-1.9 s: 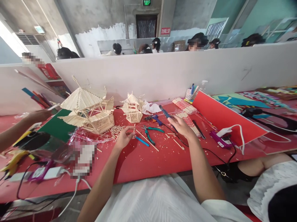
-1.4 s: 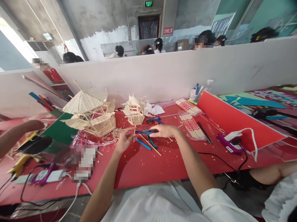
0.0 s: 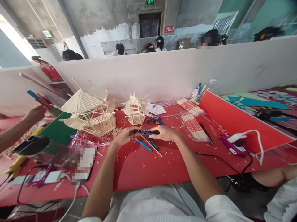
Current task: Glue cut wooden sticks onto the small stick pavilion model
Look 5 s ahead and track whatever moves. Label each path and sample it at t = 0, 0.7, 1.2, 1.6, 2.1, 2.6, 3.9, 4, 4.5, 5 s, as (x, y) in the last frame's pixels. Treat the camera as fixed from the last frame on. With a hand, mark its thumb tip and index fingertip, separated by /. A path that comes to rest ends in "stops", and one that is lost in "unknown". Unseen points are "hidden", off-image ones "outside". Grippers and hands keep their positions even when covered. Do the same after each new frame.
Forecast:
dark blue-handled cutting pliers: (146, 133) (141, 133) (140, 134) (141, 135) (141, 134) (141, 134) (147, 131) (159, 123) (179, 122) (179, 126)
left hand: (138, 135)/(141, 131) (135, 135)/(140, 131) (136, 135)/(140, 131) (134, 135)/(140, 131) (134, 135)/(140, 131) (132, 134)/(139, 129) (127, 133)/(134, 128) (127, 134)/(134, 130) (130, 134)/(135, 134) (137, 134)/(140, 133)
right hand: (150, 137)/(147, 133) (148, 137)/(146, 135) (147, 137)/(145, 135) (147, 137)/(145, 135) (147, 137)/(146, 136) (145, 136)/(150, 135) (153, 132)/(159, 132) (159, 126)/(164, 126) (176, 124)/(182, 124) (158, 123)/(158, 121)

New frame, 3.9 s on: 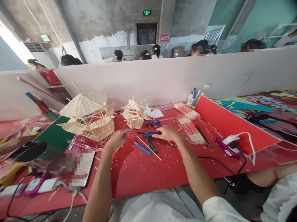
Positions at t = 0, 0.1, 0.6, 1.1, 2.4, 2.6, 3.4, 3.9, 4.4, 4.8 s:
dark blue-handled cutting pliers: (148, 134) (159, 126) (177, 125) (178, 129) stops
short wooden stick: hidden hidden hidden (136, 134) (139, 131) (139, 131) (141, 132) stops
left hand: (127, 136)/(133, 132) (126, 138)/(133, 134) (129, 138)/(134, 138) (136, 137)/(139, 137) (138, 131)/(137, 131) (138, 131)/(136, 132) (139, 131)/(137, 134) (137, 133)/(137, 134) (133, 131)/(135, 130) (139, 134)/(142, 134)
right hand: (152, 135)/(158, 135) (158, 129)/(162, 129) (174, 128)/(179, 127) (157, 127)/(156, 125) (141, 136)/(142, 136) (142, 135)/(142, 135) (142, 133)/(144, 134) stops

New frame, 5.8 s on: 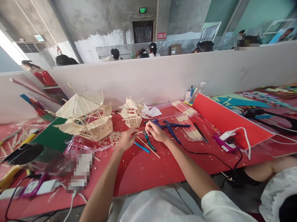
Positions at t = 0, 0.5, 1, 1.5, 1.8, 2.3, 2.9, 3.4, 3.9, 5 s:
blue hot glue gun: (155, 122) (155, 122) (156, 122) (155, 116) (160, 114) (150, 108) (144, 115) (146, 115) (144, 112) (141, 110)
short wooden stick: (140, 132) (141, 134) (135, 132) (130, 129) (131, 126) (133, 120) stops
left hand: (138, 133)/(140, 134) (139, 136)/(143, 136) (132, 131)/(133, 132) (129, 130)/(129, 131) (130, 127)/(131, 127) (132, 129)/(134, 129) (129, 131)/(133, 129) stops
right hand: (146, 128)/(148, 131) (146, 136)/(145, 137) (156, 123)/(157, 122) (159, 120)/(159, 118) (160, 116)/(159, 115) (149, 116)/(151, 121) (146, 124)/(149, 124) (147, 121)/(151, 123) (146, 118)/(151, 121) (142, 119)/(148, 121)

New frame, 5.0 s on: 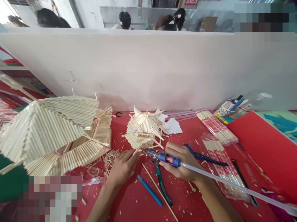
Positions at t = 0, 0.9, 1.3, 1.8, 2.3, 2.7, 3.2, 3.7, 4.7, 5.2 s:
blue hot glue gun: (166, 158) (163, 162) (165, 158) (166, 153) (167, 152) (167, 152) (167, 152) (166, 153) (170, 152) (168, 152)
short wooden stick: (142, 154) (144, 150) (144, 150) (142, 150) (144, 148) stops
left hand: (134, 158)/(139, 155) (140, 167)/(140, 171) (140, 170)/(144, 171) (135, 159)/(138, 159) (137, 155)/(140, 153) (136, 156)/(139, 154) (137, 156)/(140, 153) (134, 155)/(138, 154) (129, 156)/(140, 152) (129, 156)/(138, 152)
right hand: (159, 161)/(169, 163) (158, 164)/(167, 166) (160, 160)/(169, 164) (161, 156)/(170, 161) (162, 154)/(170, 160) (162, 154)/(169, 160) (162, 155)/(170, 160) (162, 156)/(168, 160) (164, 154)/(172, 160) (164, 154)/(171, 160)

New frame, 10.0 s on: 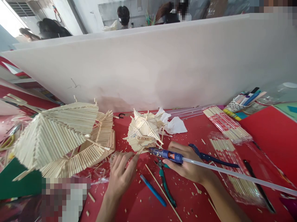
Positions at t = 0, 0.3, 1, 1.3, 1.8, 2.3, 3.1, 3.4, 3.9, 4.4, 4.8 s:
blue hot glue gun: (169, 155) (170, 155) (169, 155) (170, 155) (169, 155) (170, 155) (177, 156) (180, 161) (170, 152) (171, 151) (172, 153)
left hand: (132, 160)/(138, 157) (132, 160)/(138, 158) (132, 160)/(138, 157) (132, 159)/(138, 158) (133, 159)/(138, 158) (133, 159)/(137, 158) (115, 166)/(121, 164) (126, 174)/(130, 172) (131, 172)/(133, 170) (145, 173)/(150, 172) (143, 175)/(147, 174)
right hand: (164, 158)/(174, 163) (164, 157)/(173, 163) (163, 158)/(173, 164) (164, 157)/(174, 164) (164, 156)/(174, 163) (164, 158)/(173, 163) (175, 165)/(172, 166) (180, 176)/(184, 173) (178, 162)/(177, 158) (176, 159)/(177, 154) (177, 162)/(179, 154)

